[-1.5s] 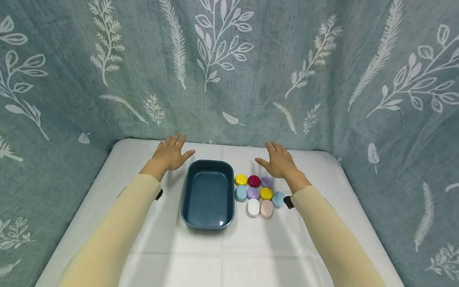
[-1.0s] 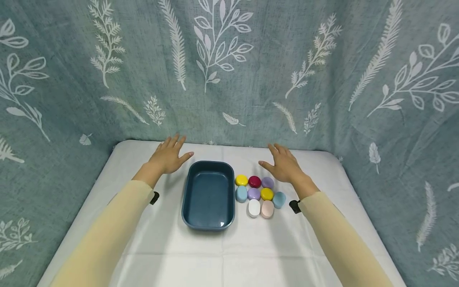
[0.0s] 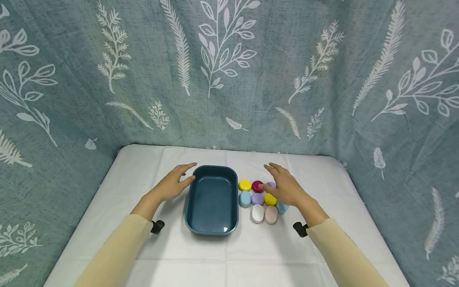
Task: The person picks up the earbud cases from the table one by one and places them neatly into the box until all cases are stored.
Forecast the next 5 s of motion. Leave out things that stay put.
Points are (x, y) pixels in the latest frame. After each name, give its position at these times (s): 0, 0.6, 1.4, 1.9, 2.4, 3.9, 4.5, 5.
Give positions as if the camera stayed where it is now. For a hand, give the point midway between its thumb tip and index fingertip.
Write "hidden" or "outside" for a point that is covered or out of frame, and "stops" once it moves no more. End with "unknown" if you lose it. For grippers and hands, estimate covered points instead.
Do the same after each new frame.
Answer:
white oval earbud case: (257, 213) (257, 213) (257, 213) (257, 212) (257, 212) (243, 196) (232, 198) (226, 205)
left hand: (203, 168) (201, 175) (202, 179) stops
right hand: (268, 174) (261, 193) (258, 212) (258, 211) (257, 210) (245, 194) (234, 195) (227, 203)

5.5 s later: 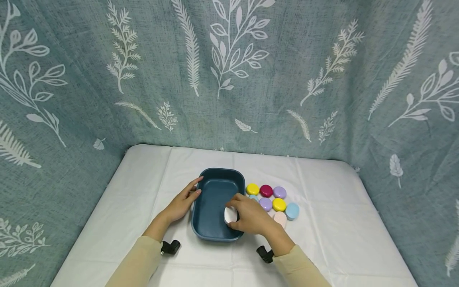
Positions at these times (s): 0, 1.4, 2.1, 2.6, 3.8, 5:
right hand: (232, 212) (233, 219) (234, 213) (239, 205) (255, 201) (254, 200)

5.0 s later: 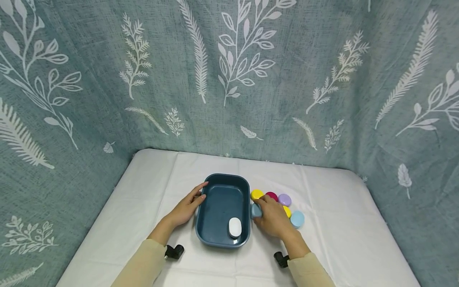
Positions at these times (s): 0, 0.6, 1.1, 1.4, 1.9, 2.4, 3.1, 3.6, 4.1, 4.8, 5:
light blue oval earbud case: (256, 210) (257, 208) (258, 205) (254, 204) (243, 210) (237, 214) (229, 220) (224, 222) (222, 224) stops
right hand: (258, 207) (260, 204) (260, 200) (256, 201) (245, 207) (239, 211) (231, 216) (226, 218) (225, 220) stops

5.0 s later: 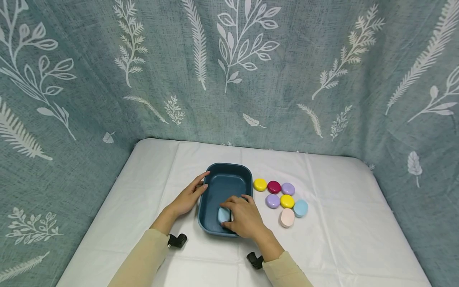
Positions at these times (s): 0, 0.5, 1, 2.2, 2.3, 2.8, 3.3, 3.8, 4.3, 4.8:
right hand: (226, 212) (226, 212) (226, 210) (256, 205) (259, 205) (271, 207) (281, 209) (286, 213) stops

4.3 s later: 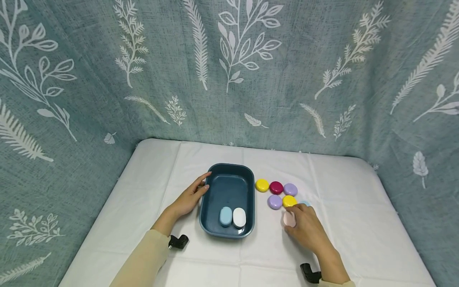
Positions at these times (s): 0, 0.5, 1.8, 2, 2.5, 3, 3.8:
pale pink oval earbud case: (289, 218) (288, 220) (271, 207) (267, 206) (250, 205) (238, 206) (222, 211)
right hand: (290, 215) (289, 215) (271, 203) (267, 201) (251, 201) (239, 203) (225, 207)

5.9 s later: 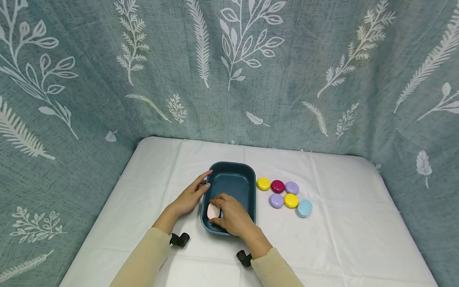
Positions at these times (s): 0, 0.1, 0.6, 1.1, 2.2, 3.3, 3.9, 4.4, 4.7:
round lavender earbud case: (276, 201) (276, 201) (276, 201) (276, 201) hidden (275, 201) (270, 203) (270, 200) (268, 195)
right hand: (216, 208) (216, 208) (217, 204) (221, 200) (261, 189) (276, 196) (271, 199) (270, 194) (268, 190)

